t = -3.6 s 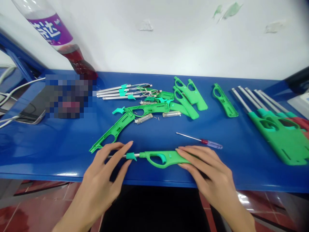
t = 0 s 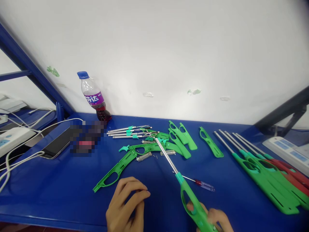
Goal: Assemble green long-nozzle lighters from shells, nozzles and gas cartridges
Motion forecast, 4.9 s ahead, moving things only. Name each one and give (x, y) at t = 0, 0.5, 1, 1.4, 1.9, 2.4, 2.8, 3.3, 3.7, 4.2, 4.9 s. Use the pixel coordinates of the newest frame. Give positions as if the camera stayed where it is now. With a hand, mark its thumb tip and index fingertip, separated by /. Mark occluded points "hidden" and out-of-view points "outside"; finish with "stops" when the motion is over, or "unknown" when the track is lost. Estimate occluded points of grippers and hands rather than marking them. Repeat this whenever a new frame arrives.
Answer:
green long-nozzle lighter: hidden hidden (147, 212) (148, 216) (150, 212) (148, 211) (148, 201) (147, 199) (143, 198) stops
small screwdriver with red and purple handle: (197, 182) (197, 182) (197, 182) (197, 182) (197, 182) (197, 182) (197, 182) (198, 183) (191, 168) (165, 155) (194, 194)
tiny screw: (158, 157) (158, 157) (158, 157) (158, 157) (158, 157) (158, 157) (158, 157) (158, 157) (158, 157) (157, 157) (178, 184)
left hand: (137, 190)/(149, 197) (137, 198)/(153, 200) unknown

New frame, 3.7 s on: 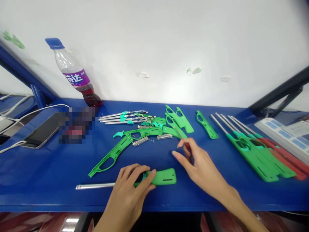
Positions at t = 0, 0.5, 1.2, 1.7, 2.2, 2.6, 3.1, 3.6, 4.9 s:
small screwdriver with red and purple handle: (187, 150) (161, 139) (189, 172) (186, 185) (186, 196) (189, 194) (200, 170) (197, 176) (181, 171)
tiny screw: (153, 141) (153, 141) (174, 165) (170, 172) (170, 173) hidden hidden hidden hidden
right hand: (176, 150)/(178, 149) (153, 143)/(155, 137) (175, 168)/(176, 170) (180, 175)/(174, 173) (185, 181)/(172, 174) (181, 179)/(174, 172) (199, 175)/(203, 175) (201, 174)/(197, 182) (178, 170)/(183, 161)

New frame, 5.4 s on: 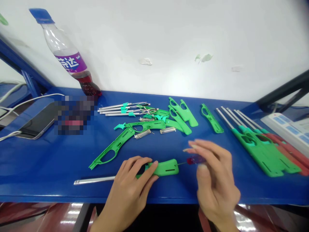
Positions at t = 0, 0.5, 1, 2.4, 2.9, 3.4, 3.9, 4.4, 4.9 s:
small screwdriver with red and purple handle: (190, 161) (187, 163) (187, 166) (190, 161) (188, 166) (189, 167) (196, 166) (203, 150) (180, 146)
left hand: (151, 173)/(159, 163) (151, 173)/(159, 164) (152, 173)/(159, 164) (151, 173)/(159, 164) (152, 172)/(159, 163) (152, 173)/(159, 164) (152, 172)/(159, 162) (152, 173)/(159, 161) (144, 174)/(158, 164)
right hand: (194, 164)/(193, 151) (193, 165)/(186, 152) (192, 166)/(191, 156) (200, 164)/(193, 150) (195, 169)/(192, 156) (195, 170)/(195, 164) (202, 167)/(213, 155) (210, 149)/(214, 143) (179, 160)/(179, 150)

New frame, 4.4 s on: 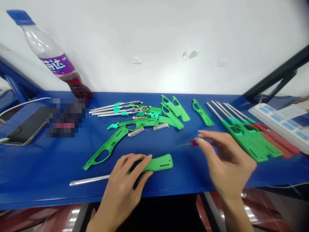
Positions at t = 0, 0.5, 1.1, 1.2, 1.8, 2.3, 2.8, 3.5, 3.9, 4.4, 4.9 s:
green long-nozzle lighter: (137, 168) (133, 171) (138, 168) (139, 167) (146, 173) (150, 179) (150, 189) outside (167, 176) (167, 157) (176, 154)
small screwdriver with red and purple handle: (194, 142) (173, 141) (172, 144) stops
left hand: (146, 169)/(152, 157) (138, 171)/(150, 158) (143, 170)/(150, 161) (142, 169)/(151, 162) (137, 176)/(145, 166) (126, 178)/(138, 172) (123, 191)/(137, 189) outside/(143, 214) (149, 187)/(147, 169) (145, 173)/(143, 160) (144, 171)/(142, 158)
right hand: (199, 141)/(200, 134) (171, 153)/(171, 144) (161, 164)/(156, 157) (160, 164)/(155, 157) (159, 180)/(156, 169) (163, 193)/(160, 180) (168, 207)/(166, 190) outside/(153, 193) (169, 186)/(162, 152) (164, 165)/(161, 148) (166, 162)/(164, 145)

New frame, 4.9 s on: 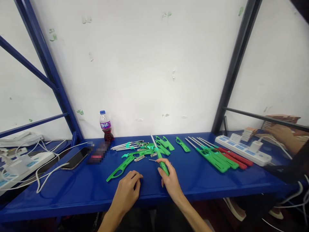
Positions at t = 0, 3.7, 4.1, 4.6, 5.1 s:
green long-nozzle lighter: (161, 160) (195, 153) stops
green lighter half shell: (121, 168) (151, 179) stops
right hand: (156, 166)/(157, 160) (157, 179)/(155, 175) stops

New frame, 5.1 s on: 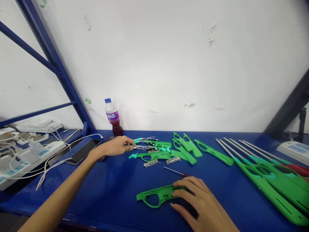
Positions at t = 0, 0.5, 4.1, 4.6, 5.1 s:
green lighter half shell: (164, 192) (165, 191) hidden hidden (174, 211)
metal nozzle with teal collar and wires: (133, 147) (131, 158) (143, 204) stops
left hand: (135, 149)/(135, 144) (129, 161)/(133, 157) (139, 203)/(145, 207) (140, 202)/(145, 206) (141, 201)/(146, 204)

